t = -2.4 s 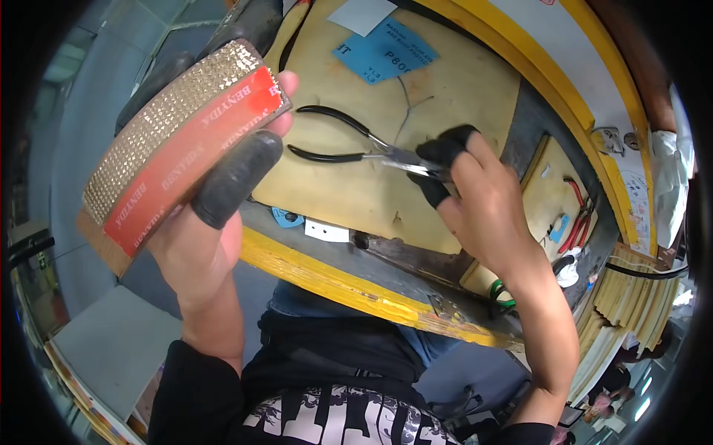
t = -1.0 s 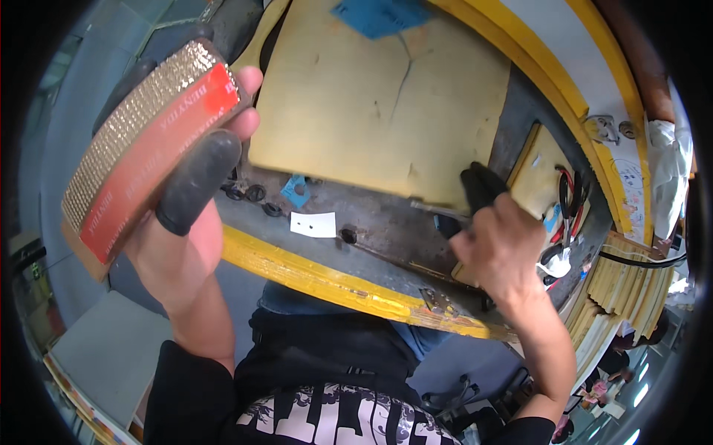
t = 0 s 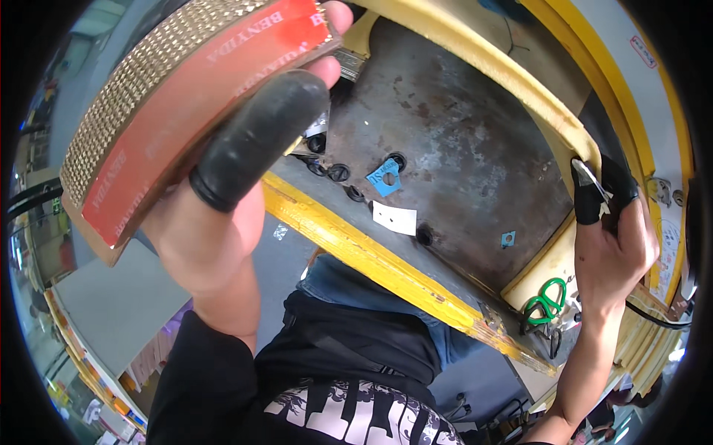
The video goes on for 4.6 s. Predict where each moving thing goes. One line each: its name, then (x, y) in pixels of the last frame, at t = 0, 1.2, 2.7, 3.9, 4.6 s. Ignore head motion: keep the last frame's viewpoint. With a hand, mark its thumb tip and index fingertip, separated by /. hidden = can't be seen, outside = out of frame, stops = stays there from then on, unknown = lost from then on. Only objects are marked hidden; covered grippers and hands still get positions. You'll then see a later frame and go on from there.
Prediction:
wooden block with gold beads and red tape: (189, 111) (157, 113) (153, 101) (155, 95) (203, 102)
large yellow foam pad: (507, 61) (448, 62) (439, 88) stops
small yellow foam pad: (551, 267) (551, 267) (551, 267) (551, 267) (587, 261)
metal tweezers: (593, 185) hidden (554, 158) (515, 178) (587, 209)
left hand: (230, 139)/(290, 36) (218, 134)/(281, 21) (172, 104)/(218, 32) (193, 105)/(213, 29) (236, 122)/(250, 20)
right hand: (586, 180)/(607, 152) (429, 246)/(432, 230) (537, 188)/(546, 177) (507, 212)/(518, 198) (580, 232)/(590, 237)

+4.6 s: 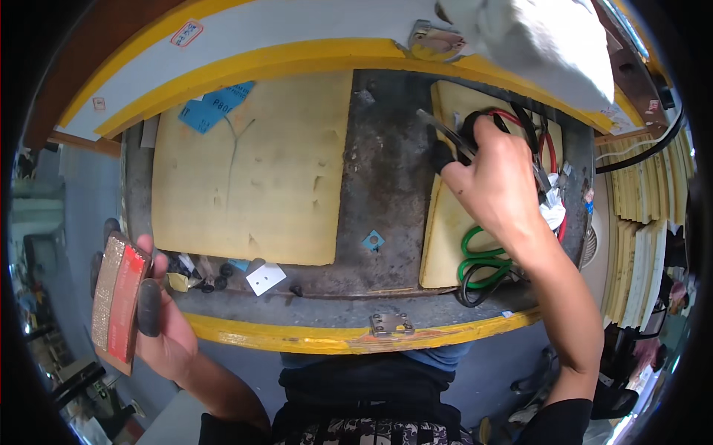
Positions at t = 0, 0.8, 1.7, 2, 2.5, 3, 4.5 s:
large yellow foam pad: (251, 167) (251, 167) (251, 167) (251, 167) (251, 167) (257, 171) (337, 187)
small yellow foam pad: (474, 189) (498, 187) (462, 197) stops
metal tweezers: (451, 136) (542, 145) (438, 123) (381, 88) (436, 133) (379, 163) (475, 230)
left hand: (132, 303)/(115, 251) (138, 329)/(123, 262) (141, 316)/(127, 258) (145, 309)/(121, 256) (147, 312)/(121, 256) (147, 302)/(118, 252) (144, 313)/(130, 255)
right hand: (462, 162)/(480, 155) (523, 161)/(528, 167) (455, 152)/(462, 139) (402, 115)/(411, 104) (458, 167)/(466, 153) (381, 199)/(377, 201) (469, 241)/(485, 237)

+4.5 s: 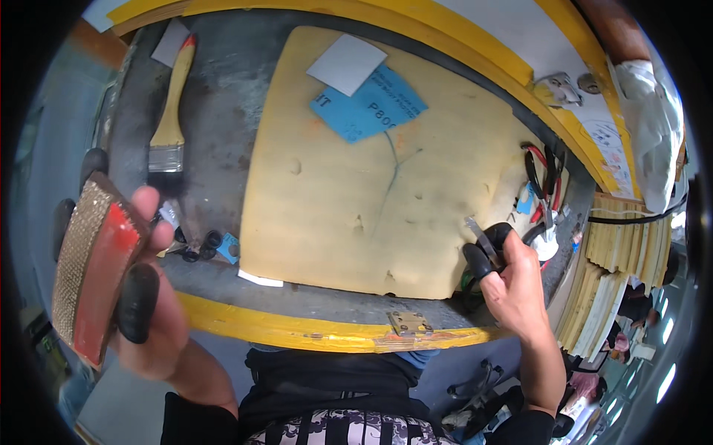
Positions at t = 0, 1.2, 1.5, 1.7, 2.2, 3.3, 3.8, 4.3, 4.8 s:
wooden block with gold beads and red tape: (96, 270) (60, 274) hidden hidden hidden hidden hidden (57, 272) (57, 269)
large yellow foam pad: (379, 172) (343, 166) stops
metal tweezers: (485, 245) (144, 270) (111, 244) (92, 226) hidden (114, 234) (111, 238) (91, 220) (275, 178)
left hand: (122, 301)/(106, 208) (72, 266)/(67, 189) unknown
right hand: (478, 254)/(491, 253) (293, 274)/(280, 260) (236, 259)/(234, 252) (226, 206)/(224, 201) (232, 244)/(221, 232) (292, 234)/(279, 217) (287, 209)/(276, 194) (270, 162)/(259, 140) (426, 186)/(406, 143)

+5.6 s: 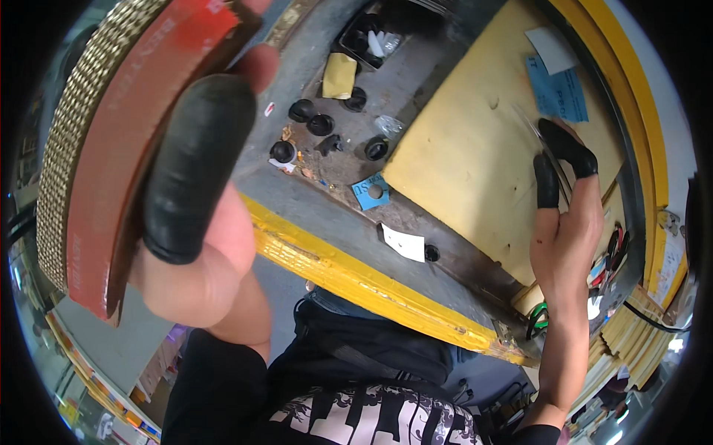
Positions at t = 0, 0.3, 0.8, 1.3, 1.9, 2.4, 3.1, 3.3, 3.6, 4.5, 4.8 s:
wooden block with gold beads and red tape: (117, 139) (115, 138) (95, 141) hidden hidden hidden hidden hidden hidden hidden hidden
metal tweezers: (548, 158) (558, 189) (637, 302) (640, 326) (646, 352) (646, 352) (646, 352) (646, 352) (646, 352) hidden hidden
rotary handpiece with blue disc: hidden hidden hidden (612, 305) (612, 305) (612, 305) (608, 427) hidden hidden hidden hidden
left hand: (165, 250)/(163, 25) (180, 195)/outside (114, 126)/(153, 21) unknown
right hand: (557, 187)/(557, 141) (540, 192)/(548, 159) (544, 240)/(553, 211) (591, 272)/(602, 264) (615, 308)/(622, 303) (575, 328)/(579, 317) (542, 406)/(551, 392) (622, 402)/(630, 374) unknown

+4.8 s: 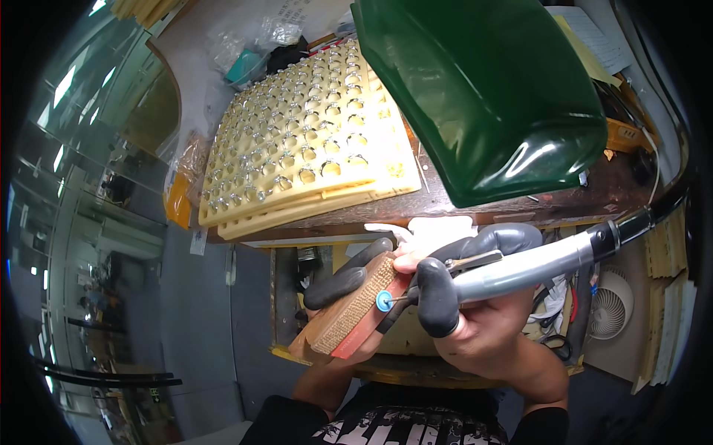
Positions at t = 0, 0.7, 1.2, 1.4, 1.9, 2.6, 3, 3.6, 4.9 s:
wooden block with gold beads and red tape: (352, 307) (353, 308) (354, 309) (353, 309) (352, 310) (360, 316) (363, 316) (367, 317) (349, 306)
rotary handpiece with blue disc: (516, 270) (517, 268) (517, 268) (518, 268) (518, 270) (522, 353) (520, 359) (519, 363) (504, 283)
left hand: (406, 307)/(364, 273) (396, 310)/(365, 259) (404, 309)/(376, 266) (407, 302)/(382, 264) (405, 303)/(370, 269) (397, 330)/(369, 276) (378, 312)/(375, 277) (401, 328)/(372, 280) (402, 296)/(367, 262)
right hand: (404, 277)/(422, 289) (407, 277)/(420, 291) (406, 278)/(419, 287) (403, 279)/(416, 286) (403, 280)/(416, 291) (427, 358)/(420, 327) (417, 356)/(416, 338) (413, 347)/(432, 347) (398, 296)/(402, 283)

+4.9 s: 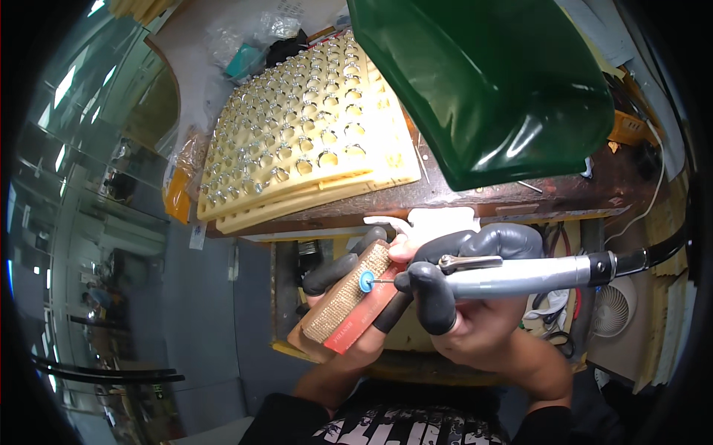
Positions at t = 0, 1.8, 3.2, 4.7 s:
metal tweezers: hidden hidden (470, 307) (466, 290)
rotary handpiece with blue disc: (507, 277) (559, 331) (570, 283) (570, 283)
left hand: (402, 290)/(366, 255) (405, 293)/(362, 252) (408, 304)/(371, 253) (406, 306)/(377, 241)
right hand: (396, 290)/(400, 277) (481, 347)/(510, 318) (495, 317)/(494, 311) (421, 295)/(424, 272)

